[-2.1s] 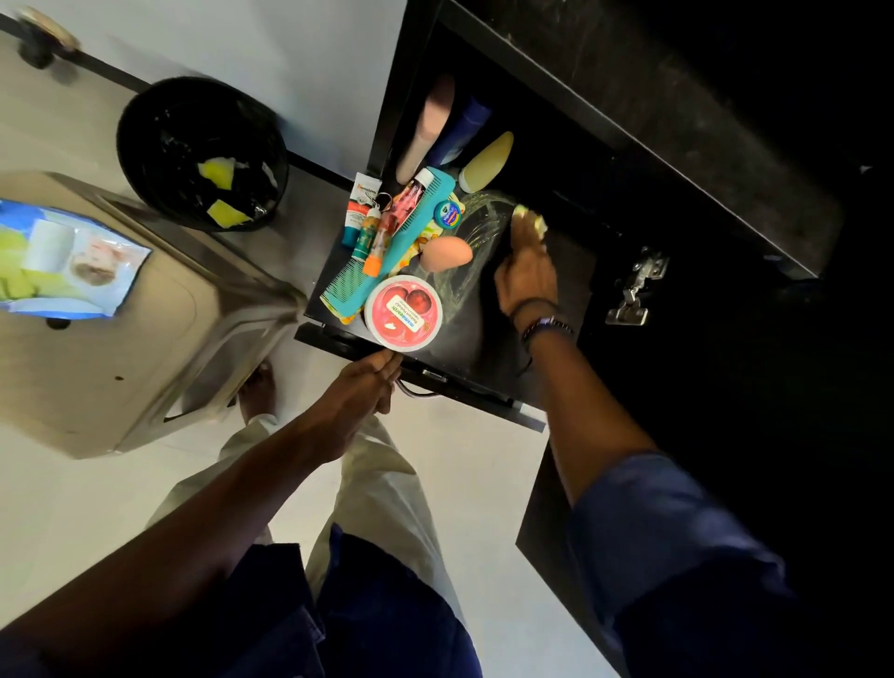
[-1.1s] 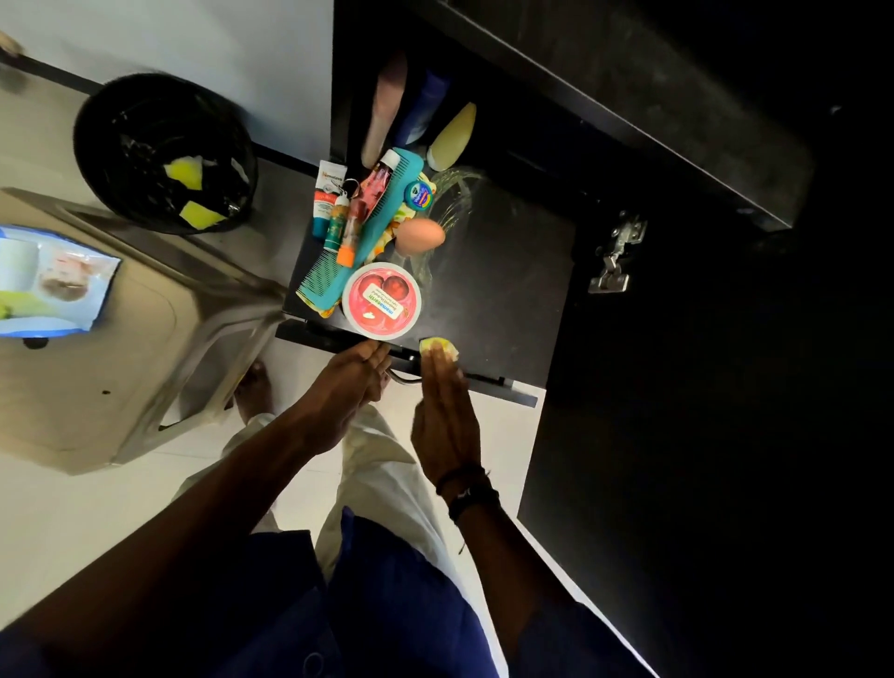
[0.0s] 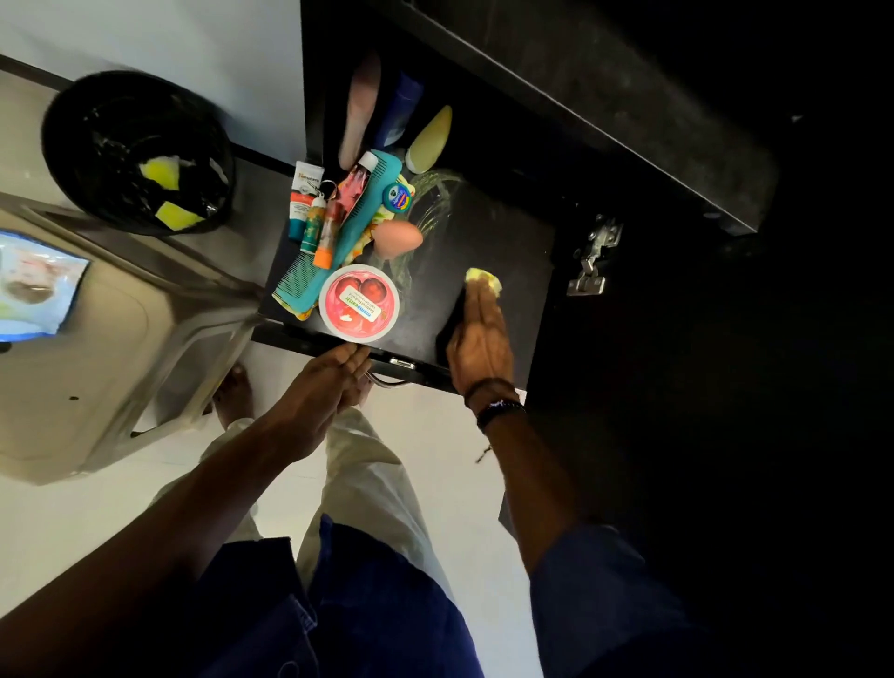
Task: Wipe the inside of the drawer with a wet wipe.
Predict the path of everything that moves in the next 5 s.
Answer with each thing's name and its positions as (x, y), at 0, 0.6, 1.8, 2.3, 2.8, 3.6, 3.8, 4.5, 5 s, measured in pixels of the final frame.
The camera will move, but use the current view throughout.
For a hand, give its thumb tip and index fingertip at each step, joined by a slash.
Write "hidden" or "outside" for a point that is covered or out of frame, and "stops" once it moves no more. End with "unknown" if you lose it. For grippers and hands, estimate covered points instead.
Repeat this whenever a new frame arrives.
yellow wet wipe: (483, 280) (499, 260) (510, 239) (512, 214) outside outside stops
pink and blue lotion bottles: (377, 110) (377, 110) (377, 110) (377, 110) (390, 109) (410, 106) (425, 134) (582, 228) (585, 211)
yellow bottle with white cap: (429, 140) (429, 140) (429, 140) (429, 140) (429, 140) (429, 143) (432, 163) (477, 199) (491, 188)
left hand: (361, 369)/(370, 347) (354, 353)/(368, 339) (320, 363)/(326, 359) (274, 278)/(262, 243) (411, 159)/(413, 90) (386, 138)/(396, 121) (393, 199)/(415, 116) (558, 226)/(585, 191) (609, 181)/(602, 176)
right hand: (471, 322)/(482, 273) (489, 309)/(501, 255) (507, 270)/(505, 252) (529, 246)/(521, 206) (599, 90)/outside (415, 136)/(423, 111) (415, 165)/(420, 125) (599, 227)/(612, 218) (622, 207)/(613, 203)

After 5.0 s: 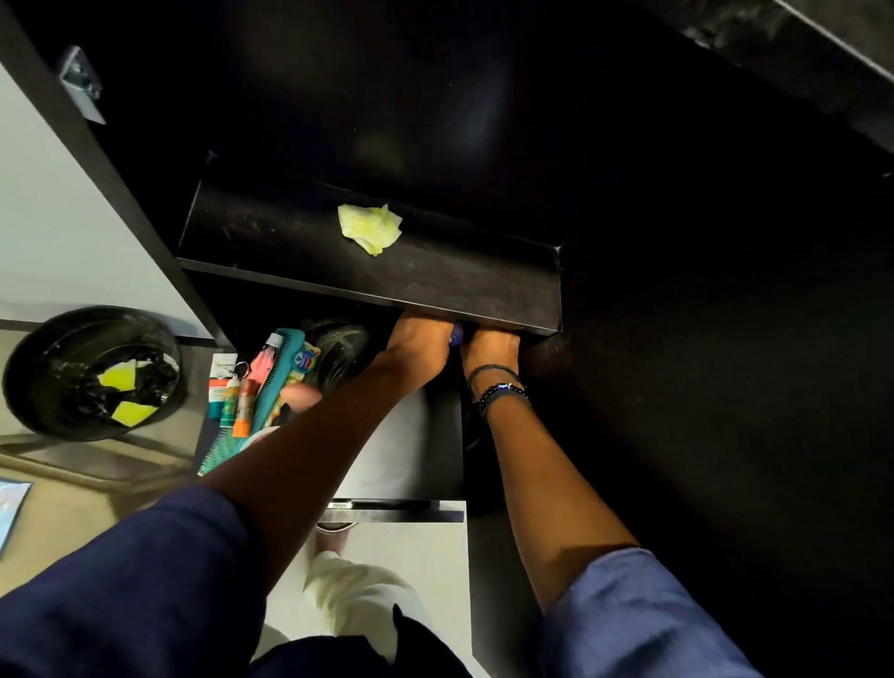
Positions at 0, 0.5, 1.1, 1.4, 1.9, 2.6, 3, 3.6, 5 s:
yellow bottle with white cap: (380, 335) (393, 323) (393, 348) (395, 341) (415, 330) (420, 388) (433, 377) (454, 352) (460, 357)
peach cosmetic tube: (300, 397) (300, 397) (300, 397) (299, 396) (297, 393) (403, 365) (417, 358) (443, 348) (429, 364)
round pink and white tub: (260, 438) (260, 438) (260, 438) (260, 438) (260, 438) (260, 438) (260, 438) (260, 438) (337, 441)
left hand: (454, 314)/(453, 309) (442, 337)/(452, 318) (371, 385)/(383, 332) (314, 394)/(318, 358) (298, 400)/(299, 383) (402, 367)/(397, 362) (419, 357)/(408, 354) (448, 358)/(438, 347) (245, 455)/(264, 422)
right hand: (475, 328)/(472, 324) (481, 329)/(477, 323) (434, 379)/(442, 349) (402, 379)/(409, 351) (415, 372)/(405, 345) (414, 415)/(437, 401) (420, 391)/(441, 380) (448, 363)/(462, 343) (305, 466)/(360, 411)

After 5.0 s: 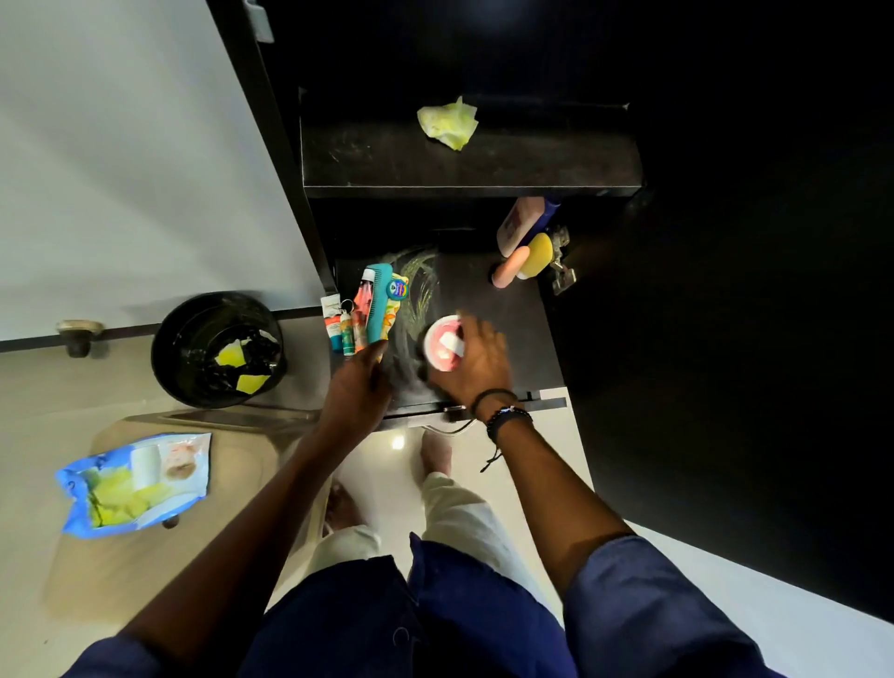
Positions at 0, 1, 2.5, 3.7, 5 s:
round pink and white tub: (448, 344) (530, 304) stops
teal comb and yellow packet: (381, 308) (381, 308) (442, 313) (485, 312) (485, 312)
bunch of small tubes: (349, 319) (346, 319) (355, 311) (354, 303) (491, 283)
small blue-lidded jar: hidden hidden (407, 286) hidden (539, 300)
left hand: (381, 363)/(385, 337) (358, 348)/(327, 341) (370, 334)/(342, 326) (374, 315)/(332, 315) (508, 294)/(474, 279)
right hand: (426, 371)/(459, 318) (390, 353)/(408, 336) (456, 336)/(457, 332) (414, 305)/(395, 289) (539, 312)/(545, 287)

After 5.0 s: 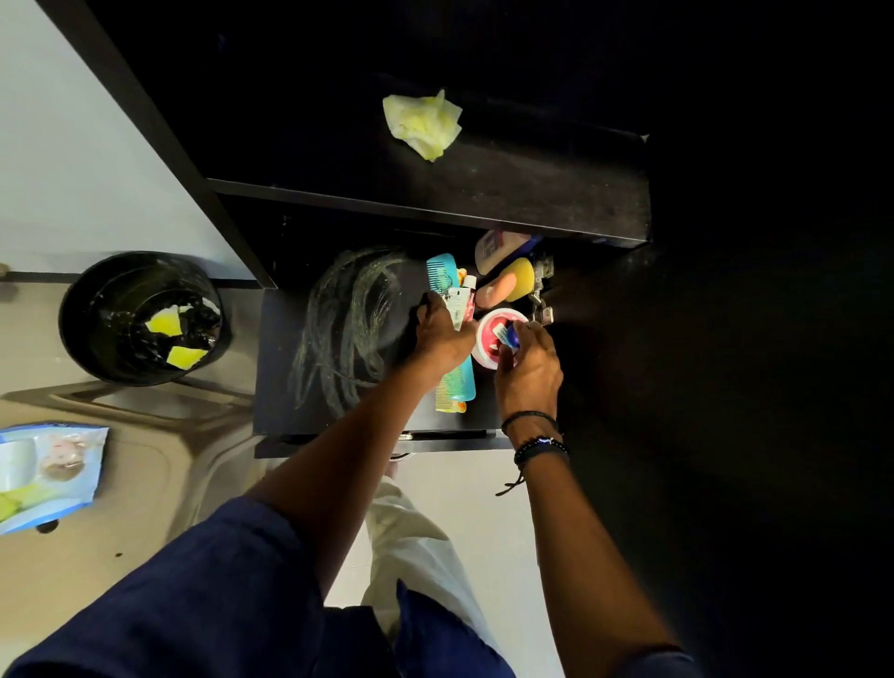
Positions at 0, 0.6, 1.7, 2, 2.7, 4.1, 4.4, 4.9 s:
yellow wet wipe: (422, 123) (422, 123) (352, 353) (394, 383) (403, 365) (300, 410) (388, 397) (398, 265)
bunch of small tubes: (460, 303) (438, 320) stops
left hand: (475, 323)/(440, 296) (419, 348)/(409, 312) (281, 417)/(295, 397) (267, 436)/(262, 394) (254, 421)/(266, 389) (235, 396)/(266, 410) (240, 385)/(266, 395) (261, 349)/(270, 340)
right hand: (507, 350)/(518, 322) (467, 301)/(473, 283) (358, 381)/(361, 372) (398, 408)/(391, 401) (389, 392)/(384, 377) (324, 452)/(311, 425) (382, 443)/(381, 418) (367, 296)/(399, 273)

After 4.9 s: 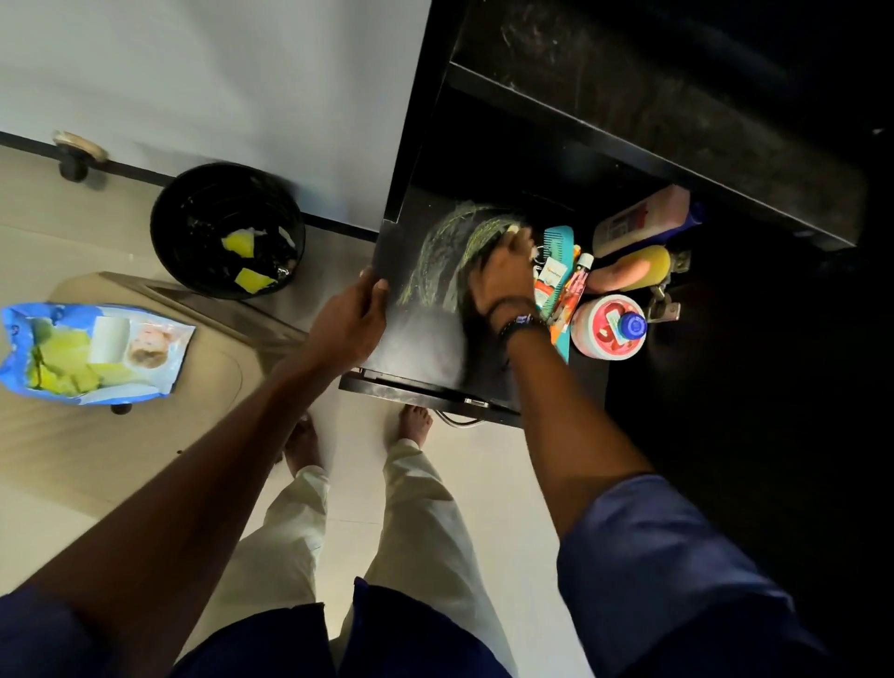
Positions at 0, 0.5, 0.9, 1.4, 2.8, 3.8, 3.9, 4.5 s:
yellow wet wipe: (514, 229) (445, 350) (523, 213) (511, 263) (456, 194) (448, 334) (484, 272) (445, 324)
left hand: (385, 279)/(386, 273) (391, 289)/(380, 270) (389, 297)/(375, 265) (390, 300)/(374, 268) (383, 293)/(374, 269) (388, 289)/(378, 291) (391, 291)/(374, 286) (389, 307)/(368, 275)
right hand: (485, 252)/(518, 237) (416, 405)/(429, 366) (485, 248)/(526, 220) (477, 285)/(516, 251) (457, 237)/(457, 198) (445, 376)/(437, 343) (471, 325)/(472, 277) (448, 376)/(430, 348)

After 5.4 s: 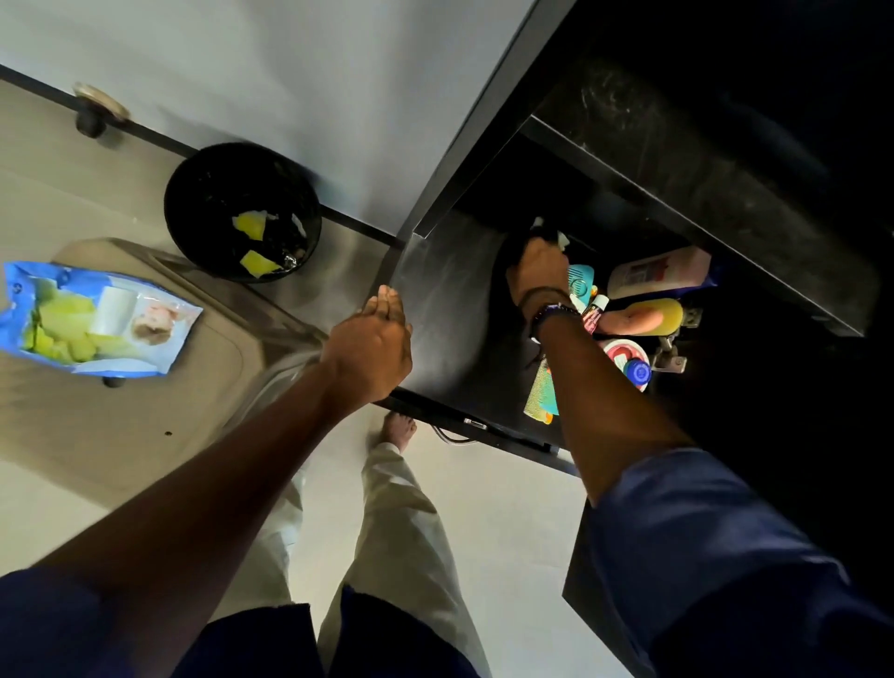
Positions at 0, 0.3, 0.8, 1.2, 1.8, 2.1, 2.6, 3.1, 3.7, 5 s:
yellow wet wipe: (549, 232) (495, 230) (407, 295) (526, 251) (527, 339) (468, 389) (473, 245) (403, 281) (372, 333) (555, 239)
left hand: (401, 325)/(388, 291) (401, 322)/(391, 289) (386, 312)/(399, 301) (373, 334)/(381, 312) (367, 356)/(368, 334) (362, 358)/(364, 332) (361, 360)/(363, 334) (362, 361)/(364, 332) (362, 352)/(362, 323) (382, 371)/(409, 319)
right hand: (514, 266)/(530, 240) (489, 278)/(491, 236) (391, 357)/(395, 318) (497, 290)/(507, 260) (476, 372)/(489, 346) (445, 423)/(451, 392) (439, 300)/(449, 264) (396, 328)/(389, 298) (368, 370)/(363, 343) (530, 261)/(551, 247)

